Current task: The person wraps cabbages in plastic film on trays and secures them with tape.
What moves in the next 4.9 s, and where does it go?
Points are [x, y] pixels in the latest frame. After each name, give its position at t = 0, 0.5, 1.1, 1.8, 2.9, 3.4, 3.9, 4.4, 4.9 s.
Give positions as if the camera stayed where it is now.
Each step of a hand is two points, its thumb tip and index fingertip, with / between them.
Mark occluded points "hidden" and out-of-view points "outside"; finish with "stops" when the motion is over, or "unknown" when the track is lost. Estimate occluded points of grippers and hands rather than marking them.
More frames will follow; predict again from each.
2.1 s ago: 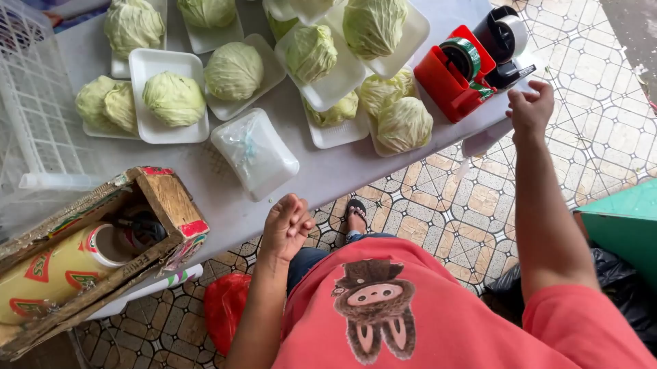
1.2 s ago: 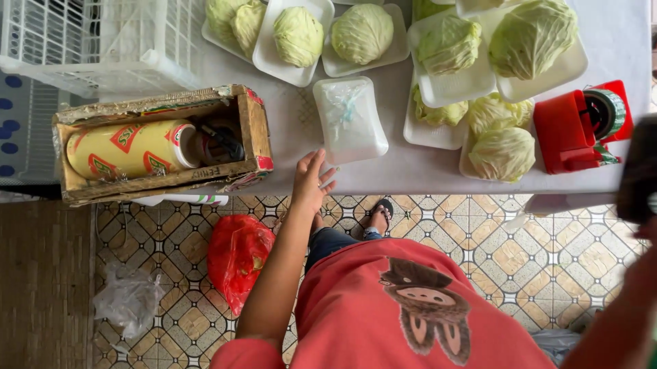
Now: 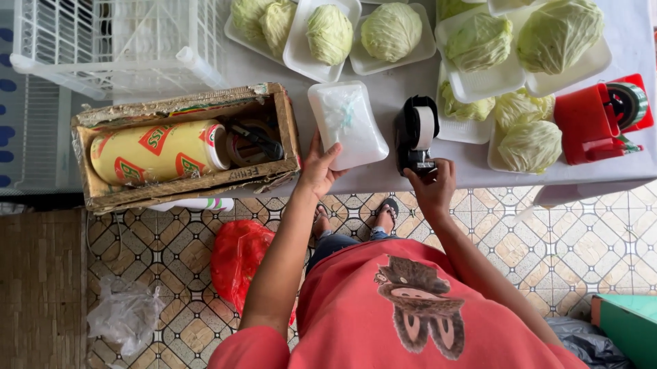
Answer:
left hand: [339, 140]/[318, 124] [341, 176]/[345, 178] [421, 168]/[416, 156] [412, 161]/[406, 162] [342, 106]/[331, 80] [321, 86]/[320, 94] [323, 94]/[324, 95] [326, 89]/[321, 88] [329, 85]/[325, 87]
right hand: [408, 169]/[430, 164] [431, 161]/[426, 157] [426, 162]/[422, 165] [424, 237]/[419, 240] [374, 183]/[376, 155] [347, 149]/[352, 141] [350, 151]/[353, 146] [351, 152]/[355, 147] [348, 165]/[357, 156]

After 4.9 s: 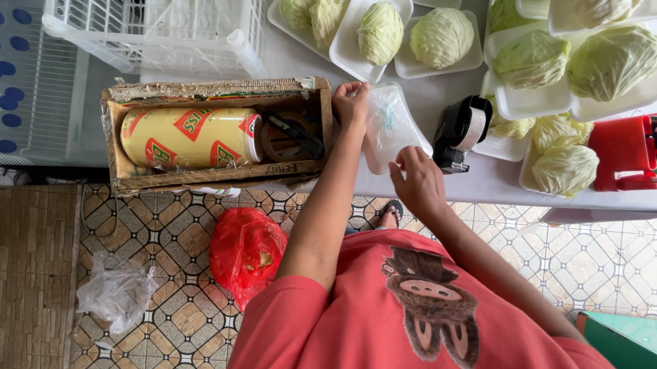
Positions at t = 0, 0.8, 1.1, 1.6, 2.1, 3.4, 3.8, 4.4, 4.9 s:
left hand: [367, 82]/[362, 84] [361, 83]/[359, 78] [358, 83]/[357, 80] [357, 78]/[352, 75] [448, 180]/[445, 157] [454, 167]/[454, 172] [457, 167]/[451, 173] [458, 130]/[457, 108] [394, 75]/[391, 81]
right hand: [388, 169]/[398, 161] [354, 126]/[364, 88] [381, 200]/[380, 153] [458, 183]/[453, 175] [452, 152]/[450, 152] [450, 238]/[443, 241] [450, 235]/[442, 238] [459, 202]/[453, 190] [416, 147]/[424, 143]

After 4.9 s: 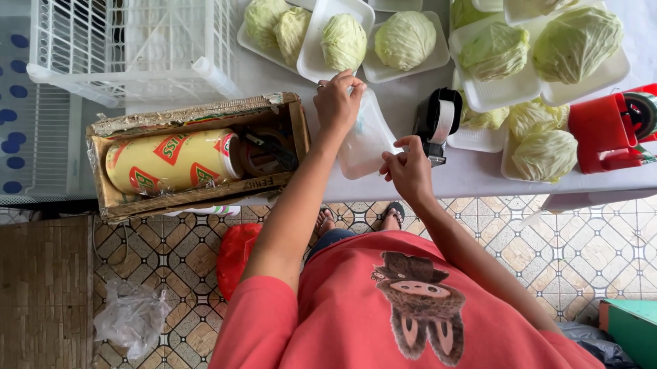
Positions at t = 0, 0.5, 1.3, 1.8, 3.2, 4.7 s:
film-wrapped cabbage on white tray: [363, 134] [363, 134] [363, 134] [363, 134] [390, 119] [185, 20]
left hand: [362, 86]/[360, 92] [361, 95]/[359, 95] [364, 95]/[367, 92] [358, 94]/[357, 88] [357, 74]/[352, 65] [175, 41]/[171, 33]
right hand: [387, 154]/[395, 148] [386, 156]/[390, 147] [391, 163]/[398, 156] [351, 143]/[372, 113] [394, 149]/[399, 133] [254, 130]/[261, 66]

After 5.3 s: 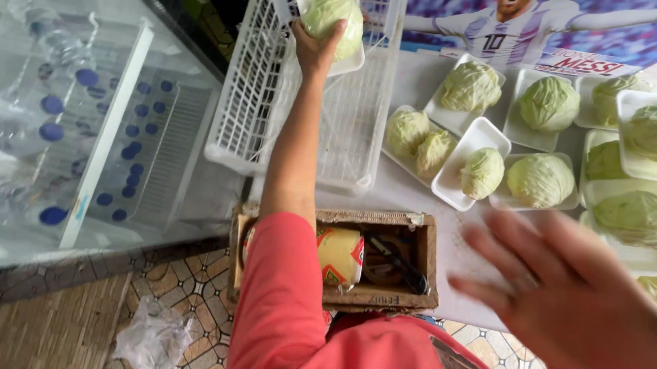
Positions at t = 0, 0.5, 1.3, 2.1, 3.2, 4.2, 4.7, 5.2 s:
black tape dispenser: [560, 269] [560, 269] [560, 269] [560, 269] [644, 305] hidden hidden hidden
film-wrapped cabbage on white tray: [334, 26] [356, 20] [361, 20] [355, 53] [346, 73] stops
worn cardboard box: [335, 259] [335, 259] [335, 259] [335, 259] [357, 242] [369, 263] [431, 284] [432, 280]
yellow roll of plastic film: [326, 256] [326, 256] [326, 256] [326, 256] hidden [341, 262] [391, 278] [414, 288]
left hand: [340, 23]/[308, 19] [356, 24]/[341, 13] [360, 29]/[322, 22] [376, 48]/[328, 31] [394, 260]/[388, 245] [459, 317]/[465, 304] [531, 336]/[525, 329] [490, 188]/[451, 155]
right hand: [570, 296]/[517, 252] [518, 217]/[473, 209] [484, 251]/[463, 244] [485, 264]/[470, 255] [644, 321]/outside unknown

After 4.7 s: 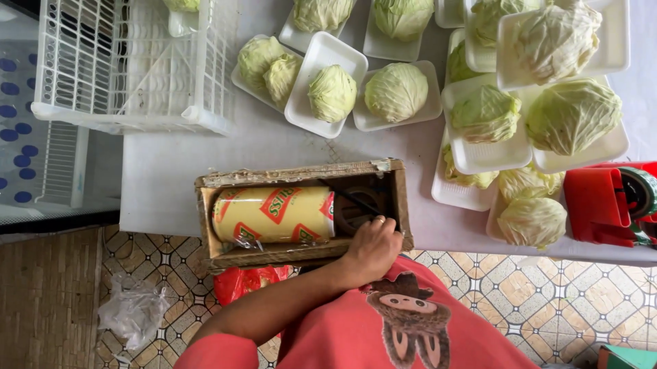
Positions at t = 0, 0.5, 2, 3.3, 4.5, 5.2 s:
cabbage on white foam tray: [328, 89] [333, 90] [349, 177] [370, 216] stops
left hand: [395, 249]/[390, 243] [342, 109]/[295, 79] [347, 199]/[317, 156] [320, 254]/[314, 242] [223, 233]/[213, 215] [303, 237]/[297, 226]

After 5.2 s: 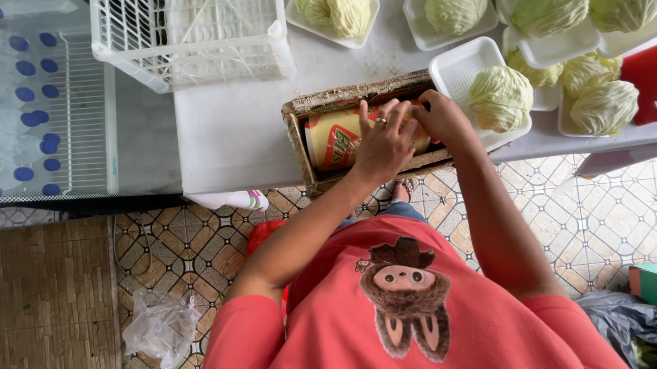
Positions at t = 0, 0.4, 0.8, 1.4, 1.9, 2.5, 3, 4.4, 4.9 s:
yellow roll of plastic film: [357, 137] [358, 137] [369, 133] [365, 135] [381, 136] stops
cabbage on white foam tray: [491, 97] [491, 97] [491, 97] [491, 97] [491, 97] [491, 97] [488, 100] [515, 131] [491, 208]
left hand: [407, 146]/[410, 127] [416, 132]/[413, 135] [369, 145]/[363, 128] [324, 130]/[326, 126] [381, 108]/[387, 117] [449, 120]/[444, 109] [461, 112]/[453, 105] [437, 100]/[411, 118] [432, 100]/[403, 106]
right hand: [413, 108]/[417, 102] [409, 145]/[409, 120] [407, 134]/[402, 134] [414, 127]/[404, 130] [439, 105]/[432, 103] [546, 62]/[558, 36] [508, 100]/[496, 99] [539, 150]/[514, 106] [533, 215]/[471, 177]

